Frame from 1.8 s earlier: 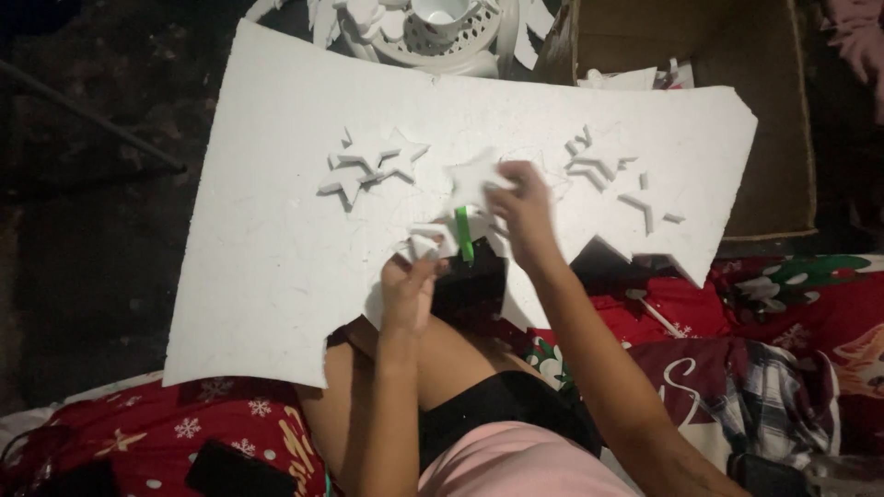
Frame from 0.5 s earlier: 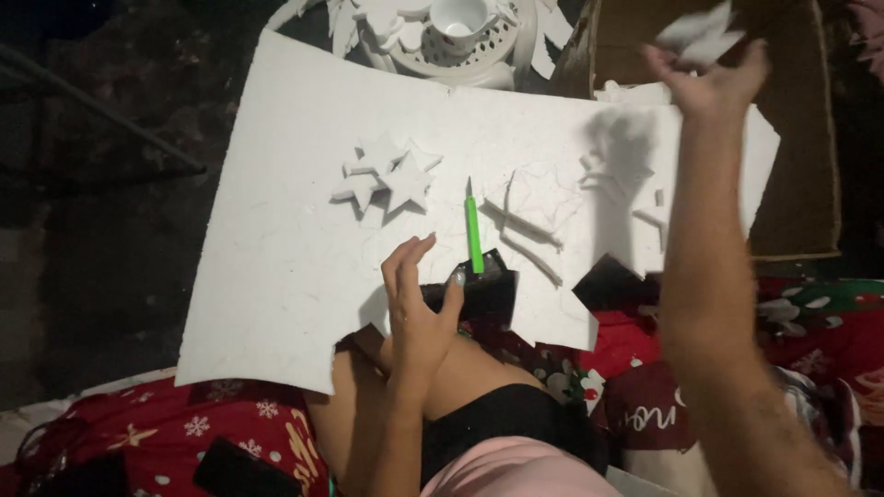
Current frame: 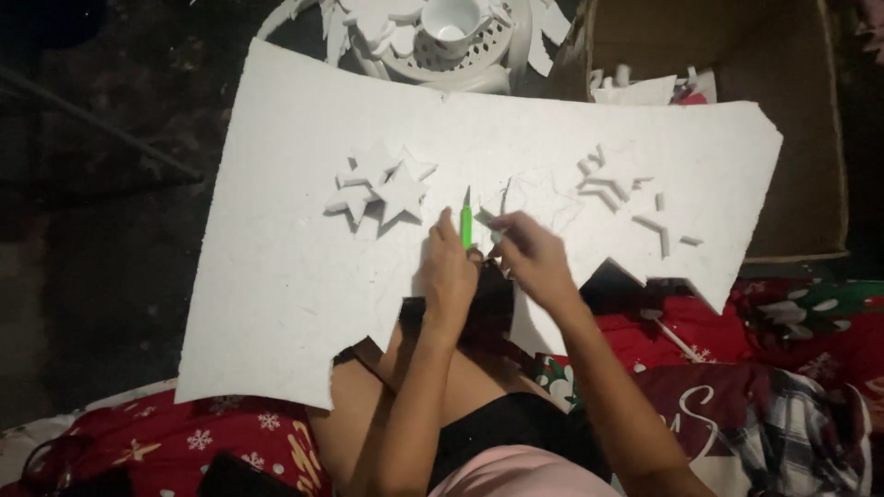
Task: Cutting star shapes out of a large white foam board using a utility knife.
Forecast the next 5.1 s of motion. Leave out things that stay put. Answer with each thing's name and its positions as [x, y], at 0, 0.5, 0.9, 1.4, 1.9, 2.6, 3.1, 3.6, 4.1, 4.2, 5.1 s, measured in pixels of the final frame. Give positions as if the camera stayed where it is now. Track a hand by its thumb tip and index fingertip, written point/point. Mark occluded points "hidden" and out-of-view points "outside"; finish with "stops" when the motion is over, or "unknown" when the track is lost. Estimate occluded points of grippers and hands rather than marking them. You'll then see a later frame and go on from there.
green utility knife: [467, 224] [557, 244] [593, 242] [565, 257] [459, 262] [461, 256] [454, 237] [446, 237] [443, 231] [443, 236] [448, 245]
white foam block with star outline: [543, 204] [543, 204] [544, 204] [448, 231] [427, 237] [432, 248] stops
left hand: [471, 255]/[447, 210] [526, 273]/[525, 233] [531, 189]/[511, 181] [432, 226]/[413, 211] [433, 224]/[403, 222] [437, 246]/[420, 225] [434, 244]/[419, 236] stops
right hand: [499, 237]/[493, 223] [540, 239]/[538, 218] [568, 249]/[575, 231] [555, 264]/[559, 234] [472, 292]/[463, 257] [472, 280]/[464, 247] [473, 267]/[464, 239] [467, 268]/[460, 240] [468, 266]/[459, 240] [469, 268]/[461, 244] [478, 278]/[461, 246]

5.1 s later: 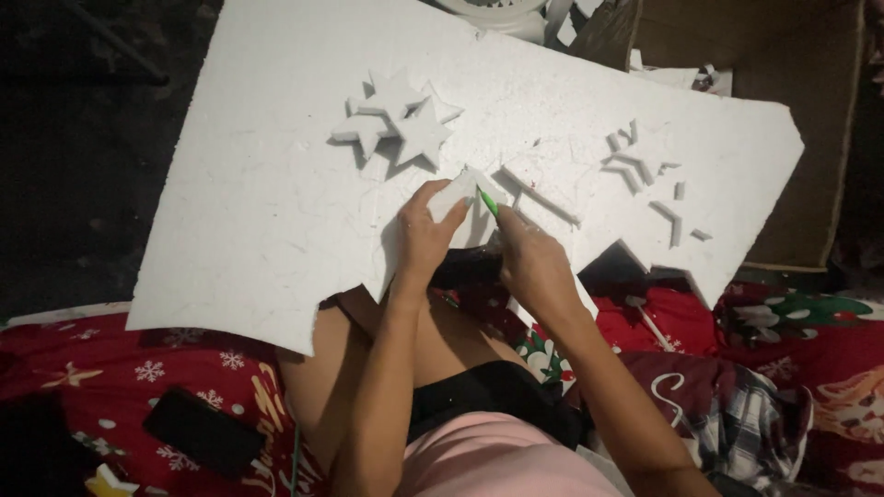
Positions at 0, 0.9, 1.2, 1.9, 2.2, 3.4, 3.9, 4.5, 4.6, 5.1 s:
green utility knife: [489, 203] [494, 215] [521, 233] [514, 199] [507, 198] [519, 199] [510, 188] [510, 194] [510, 193] [500, 195]
right hand: [512, 244]/[497, 207] [515, 253]/[504, 225] [542, 272]/[529, 238] [524, 229]/[515, 202] [514, 226]/[506, 205] [533, 228]/[521, 207] [527, 207]/[515, 194] [527, 212]/[514, 205] [529, 212]/[513, 204] [518, 217]/[504, 205]

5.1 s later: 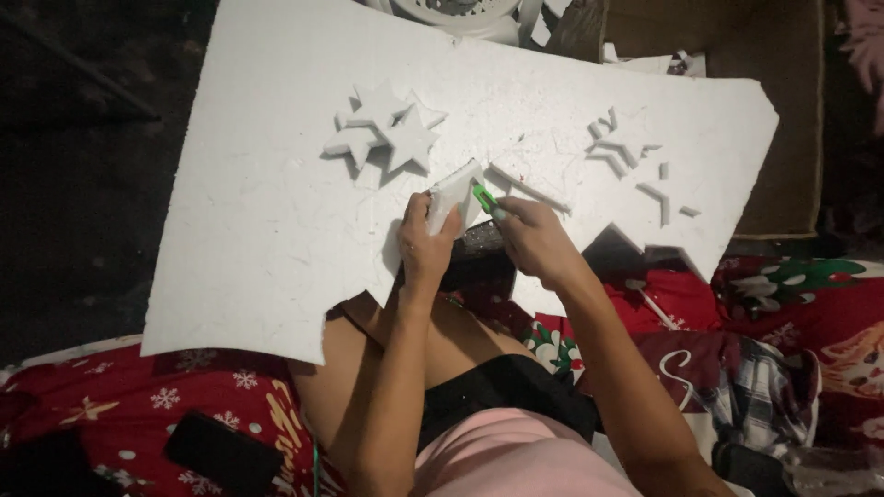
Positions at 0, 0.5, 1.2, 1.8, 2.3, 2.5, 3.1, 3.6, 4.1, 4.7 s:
green utility knife: [485, 199] [476, 196] [475, 205] [478, 205] [499, 206] [493, 203] [487, 195] [481, 194] [480, 198] [512, 222]
right hand: [503, 218]/[490, 208] [494, 213]/[479, 204] [495, 223]/[479, 217] [503, 226]/[483, 217] [516, 240]/[508, 211] [507, 242]/[500, 212] [499, 228]/[492, 202] [493, 228]/[485, 206] [492, 231]/[485, 205] [533, 264]/[520, 229]

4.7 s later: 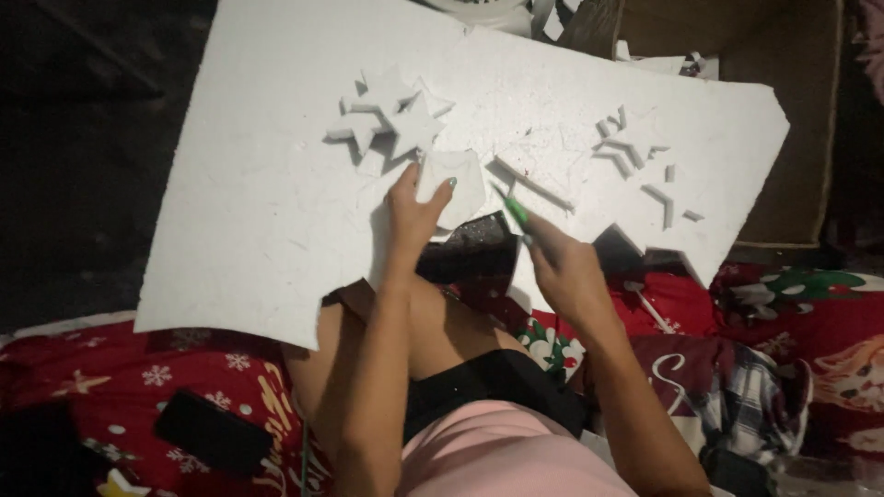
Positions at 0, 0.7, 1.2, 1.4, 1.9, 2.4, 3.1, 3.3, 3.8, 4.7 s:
green utility knife: [515, 210] [496, 229] [489, 225] [489, 225] [488, 228] [491, 235] [529, 260] [498, 250] [492, 243] [490, 241]
white foam block with star outline: [452, 186] [452, 202] [453, 200] [453, 198] [451, 195] [447, 194] [467, 200] stops
left hand: [450, 176]/[432, 183] [457, 199]/[440, 191] [457, 196]/[439, 190] [454, 197]/[440, 187] [453, 194]/[440, 181] [448, 192]/[432, 174] [464, 194]/[456, 167] stops
right hand: [534, 254]/[523, 217] [513, 264]/[505, 231] [506, 260]/[499, 227] [505, 261]/[498, 228] [508, 274]/[500, 229] [512, 271]/[503, 237] [550, 304]/[542, 265] [522, 293]/[511, 251] [519, 277]/[502, 245] [520, 278]/[501, 242]

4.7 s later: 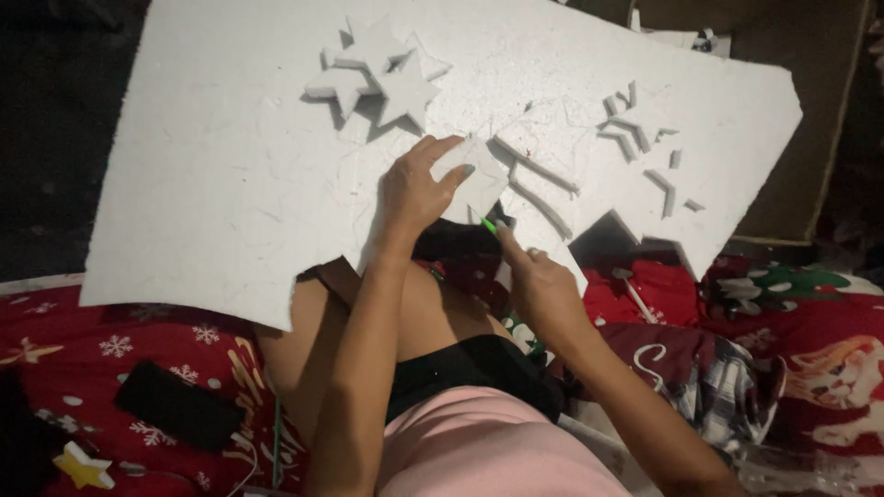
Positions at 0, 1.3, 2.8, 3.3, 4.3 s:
green utility knife: [489, 225] [493, 230] [539, 226] [492, 201] [483, 206]
white foam block with star outline: [470, 178] [469, 177] [459, 151] [456, 157] [456, 167]
left hand: [465, 169]/[460, 143] [465, 170]/[461, 143] [463, 165]/[424, 151] [460, 174]/[433, 191] [456, 183]/[427, 143]
right hand: [518, 267]/[501, 228] [525, 271]/[506, 232] [544, 272]/[549, 224] [502, 245]/[499, 199] [497, 251]/[492, 205]

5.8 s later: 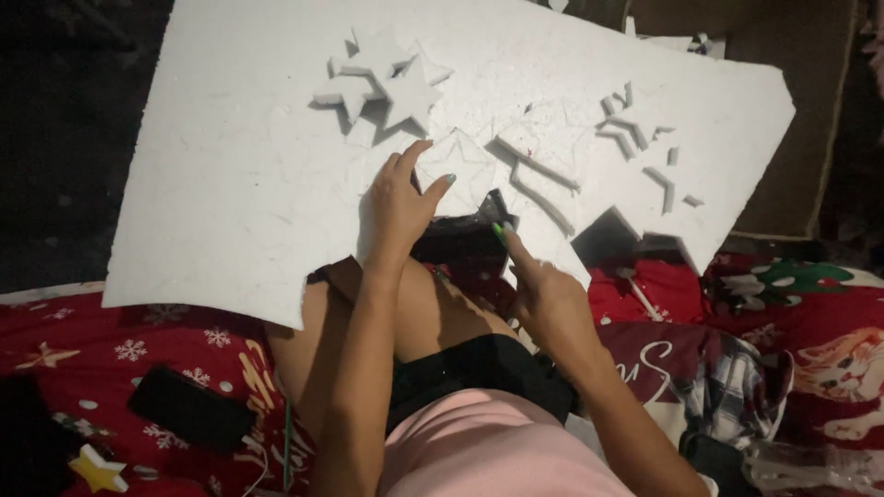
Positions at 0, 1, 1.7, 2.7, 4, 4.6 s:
green utility knife: [499, 232] [479, 220] [484, 224] [496, 212] [481, 209] [483, 211]
left hand: [450, 183]/[429, 145] [452, 184]/[437, 147] [452, 186]/[437, 150] [456, 186]/[440, 195] stops
right hand: [516, 290]/[510, 230] [513, 276]/[490, 224] [519, 282]/[495, 227] [506, 264]/[505, 212] [491, 276]/[493, 216] [489, 273]/[493, 211]

